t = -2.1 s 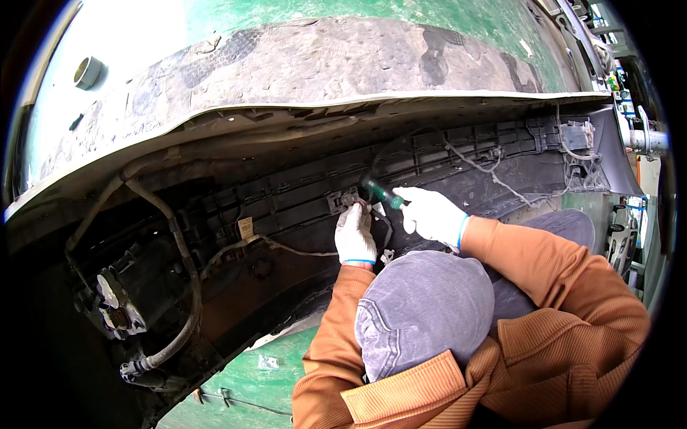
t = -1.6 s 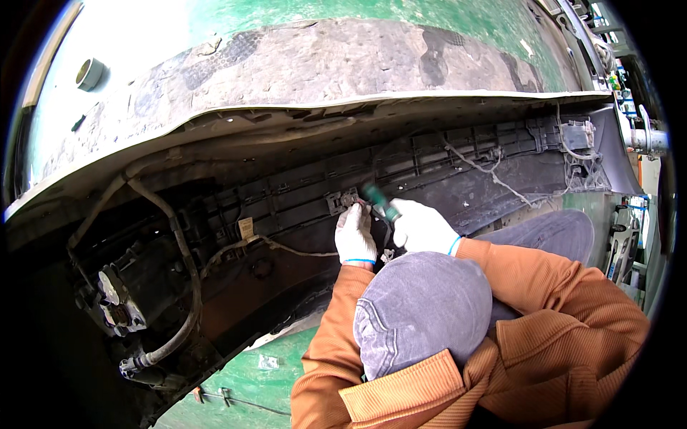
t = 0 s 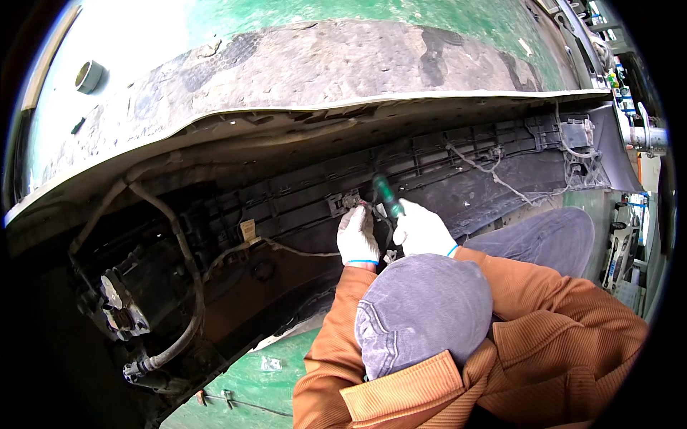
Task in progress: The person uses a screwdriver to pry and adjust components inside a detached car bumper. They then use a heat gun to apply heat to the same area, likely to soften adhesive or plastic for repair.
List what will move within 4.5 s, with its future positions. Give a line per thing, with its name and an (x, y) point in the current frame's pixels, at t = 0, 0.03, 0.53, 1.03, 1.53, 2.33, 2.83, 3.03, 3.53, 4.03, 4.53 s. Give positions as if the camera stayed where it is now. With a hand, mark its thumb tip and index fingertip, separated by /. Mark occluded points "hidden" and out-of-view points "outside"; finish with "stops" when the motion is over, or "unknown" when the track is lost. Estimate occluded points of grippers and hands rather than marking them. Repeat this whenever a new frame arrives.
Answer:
green-handled screwdriver: (398, 214) (403, 210) (391, 223) (394, 224) (393, 227) (435, 182) (435, 182) (435, 182) (435, 182) (435, 182) (441, 179)
detached car bumper: (323, 217) (323, 217) (323, 217) (323, 217) (323, 217) (322, 216) (319, 218) (321, 220) (317, 217) (354, 206) (354, 206)
left hand: (359, 208)/(358, 207) (360, 208)/(359, 207) (359, 208)/(359, 205) (358, 203)/(362, 207) (356, 205)/(357, 210) (303, 322)/(298, 321) (286, 273)/(289, 275) (286, 277)/(290, 279) (284, 305)/(285, 307) (302, 344)/(301, 346) (299, 337)/(296, 338)
right hand: (399, 219)/(390, 209) (401, 215)/(393, 206) (392, 227)/(384, 210) (395, 230)/(389, 206) (396, 231)/(386, 212) (351, 213)/(366, 201) (354, 211)/(365, 201) (354, 212)/(366, 203) (384, 211)/(380, 203) (412, 190)/(411, 187) (430, 178)/(424, 174)

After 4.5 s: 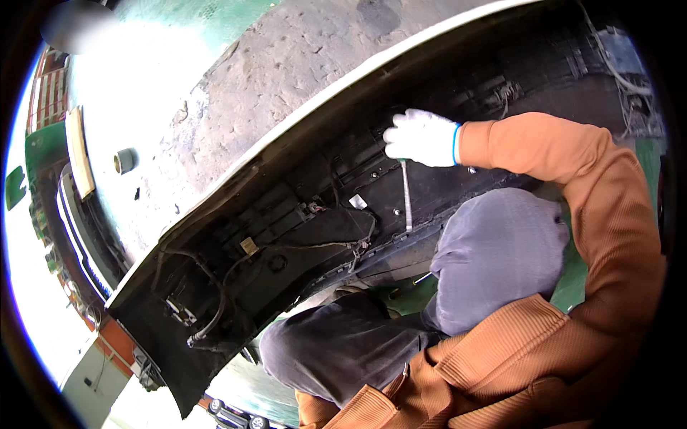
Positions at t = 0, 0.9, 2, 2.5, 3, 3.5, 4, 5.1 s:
green-handled screwdriver: (404, 165) (370, 185) (372, 178) (368, 183) (366, 185) (363, 187) (362, 185) (366, 180)
left hand: (316, 309)/(319, 308) (328, 212)/(307, 194) (326, 207)/(312, 193) (323, 217)/(297, 193) (319, 216)/(302, 200) stops
right hand: (408, 155)/(401, 152) (364, 170)/(367, 171) (370, 163)/(372, 165) (365, 169)/(367, 168) (364, 168)/(366, 170) (358, 173)/(358, 174) (358, 171)/(360, 171) (361, 167)/(363, 164)

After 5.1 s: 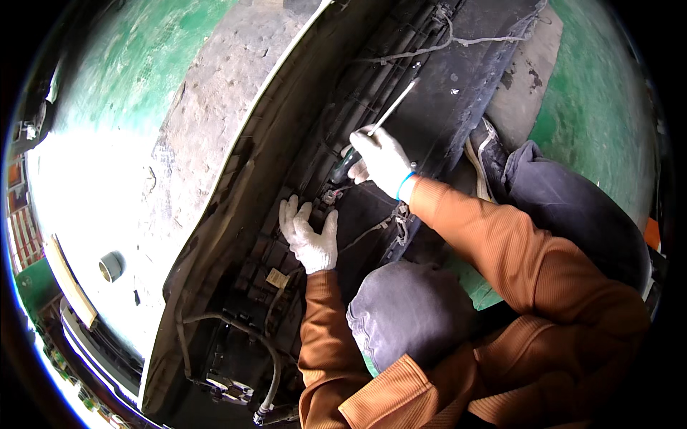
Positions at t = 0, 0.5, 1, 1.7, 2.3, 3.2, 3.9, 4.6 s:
green-handled screwdriver: (368, 135) (343, 150) (336, 149) (370, 168) (373, 184) (367, 199) (364, 192) (360, 203)
right hand: (354, 135)/(354, 135) (326, 161)/(323, 158) (318, 159)/(322, 161) (354, 175)/(351, 173) (356, 182)/(356, 184) (390, 208)/(367, 195) (378, 191)/(353, 195) (374, 211)/(357, 199)

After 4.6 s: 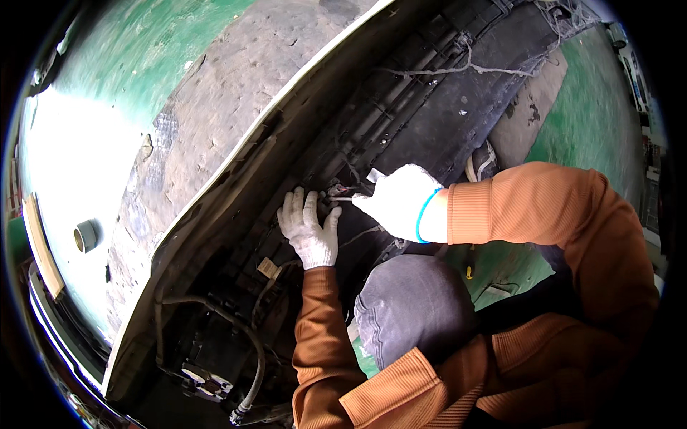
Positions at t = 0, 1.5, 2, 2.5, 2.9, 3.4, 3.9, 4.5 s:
green-handled screwdriver: (367, 199) (391, 139) (378, 140) (387, 125) (388, 124) (340, 164) (373, 148) (344, 173)
left hand: (336, 210)/(313, 192) (336, 205)/(312, 191) (334, 208)/(311, 195) (332, 208)/(308, 194) (331, 210)/(308, 196) (334, 210)/(310, 194) (336, 208)/(313, 193) (340, 204)/(322, 181)
right hand: (381, 208)/(364, 196) (393, 127)/(389, 120) (379, 109)/(362, 130) (395, 96)/(377, 112) (395, 93)/(377, 110) (329, 177)/(327, 166) (365, 156)/(376, 153) (341, 185)/(332, 177)

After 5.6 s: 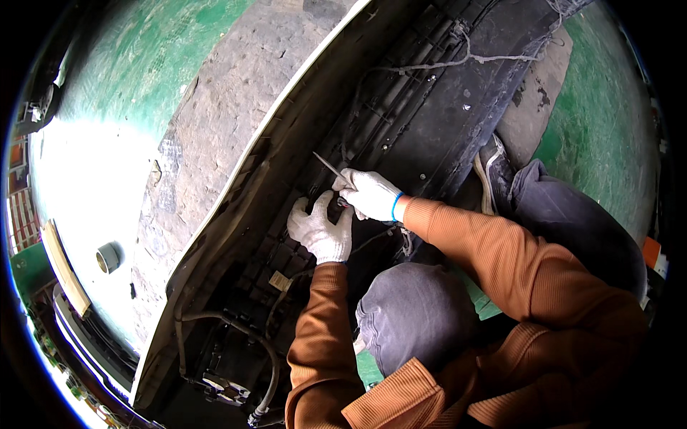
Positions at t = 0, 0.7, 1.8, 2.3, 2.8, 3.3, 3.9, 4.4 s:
green-handled screwdriver: (350, 183) (351, 183) (337, 199) (335, 196) (333, 196) (331, 197) (340, 195) (340, 197)
small wired parking sensor: (343, 199) (342, 201) (336, 204) (334, 204) (331, 206) (328, 207) (335, 203) (335, 205)
left hand: (347, 211)/(329, 194) (347, 212)/(328, 194) (339, 228)/(303, 205) (338, 226)/(294, 213) (338, 224)/(297, 211) (338, 224)/(299, 211) (337, 228)/(296, 208) (334, 229)/(299, 207)
right hand: (342, 192)/(336, 190) (342, 192)/(337, 192) (335, 222)/(327, 199) (325, 218)/(323, 205) (325, 217)/(325, 207) (323, 217)/(325, 204) (341, 214)/(322, 198) (337, 221)/(326, 200)

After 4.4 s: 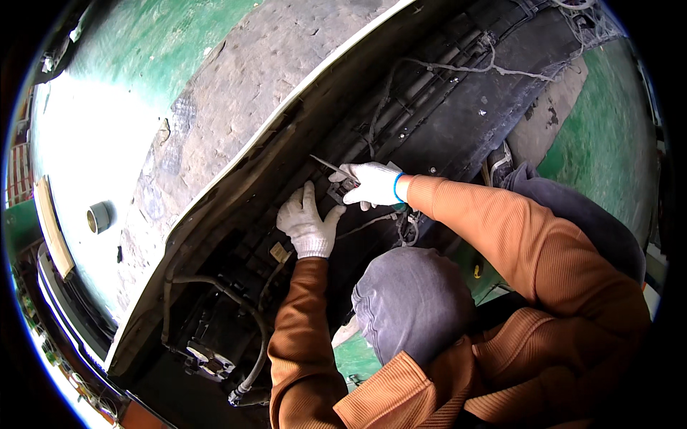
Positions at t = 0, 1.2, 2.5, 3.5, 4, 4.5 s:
left hand: (340, 210)/(309, 183) (347, 206)/(307, 183) (338, 201)/(311, 177) (349, 193)/(338, 177) (352, 192)/(341, 177) (352, 192)/(343, 174)
right hand: (346, 200)/(336, 179) (356, 188)/(350, 167) (366, 176)/(340, 167) (359, 186)/(343, 170) (361, 182)/(349, 168) (360, 185)/(344, 175)

